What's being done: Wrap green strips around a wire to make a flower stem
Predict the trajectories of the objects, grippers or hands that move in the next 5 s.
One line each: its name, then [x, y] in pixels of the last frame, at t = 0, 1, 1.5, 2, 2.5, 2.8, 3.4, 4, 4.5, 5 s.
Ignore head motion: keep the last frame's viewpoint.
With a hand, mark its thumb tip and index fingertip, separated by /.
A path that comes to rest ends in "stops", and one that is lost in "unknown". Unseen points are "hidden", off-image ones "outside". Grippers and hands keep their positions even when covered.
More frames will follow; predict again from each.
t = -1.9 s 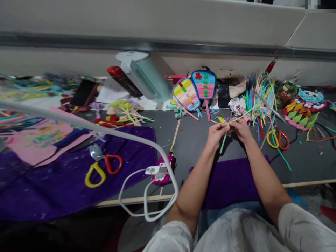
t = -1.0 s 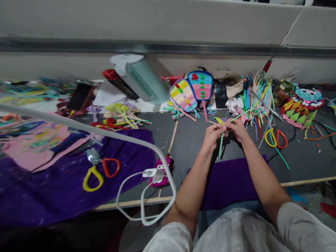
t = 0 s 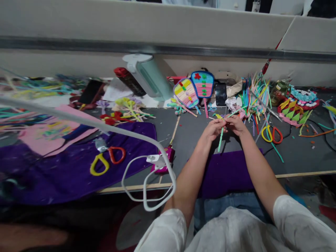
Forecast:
wire stem wrapped with a green strip: [223, 129] [229, 140] [231, 143] [231, 143] [234, 142] [233, 144] [232, 143] [232, 147] [233, 145] [234, 145]
left hand: [227, 123]/[224, 123] [226, 132]/[229, 135] [235, 139]/[232, 138] [237, 139]/[233, 139] [237, 141]/[234, 140] [237, 142]/[233, 141] stops
right hand: [225, 120]/[226, 120] [230, 135]/[231, 133] [233, 137]/[235, 135] [234, 135]/[236, 134] [235, 134]/[236, 133] [234, 135]/[236, 135] [233, 134]/[235, 135] [234, 138]/[235, 137] stops

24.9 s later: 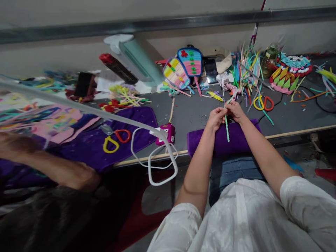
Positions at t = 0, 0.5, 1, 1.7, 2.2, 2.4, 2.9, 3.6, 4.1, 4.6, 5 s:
wire stem wrapped with a green strip: [226, 115] [223, 117] [224, 116] [221, 116] [224, 113] [222, 111] [226, 110] stops
left hand: [228, 110]/[225, 112] [226, 110]/[222, 112] [228, 109]/[223, 112] [223, 109]/[222, 115] [228, 107]/[225, 111] [225, 105]/[222, 109] [228, 104]/[225, 108] [227, 99]/[225, 102] [226, 98]/[225, 102] [229, 103]/[226, 104] [227, 101]/[225, 105]
right hand: [224, 106]/[226, 106] [223, 107]/[225, 107] [224, 106]/[227, 106] [220, 106]/[223, 108] [222, 102]/[223, 105] [222, 101]/[222, 105] [224, 98]/[227, 105] [225, 93]/[227, 97] [225, 94]/[226, 97] [226, 96]/[227, 100] [225, 97]/[226, 99]

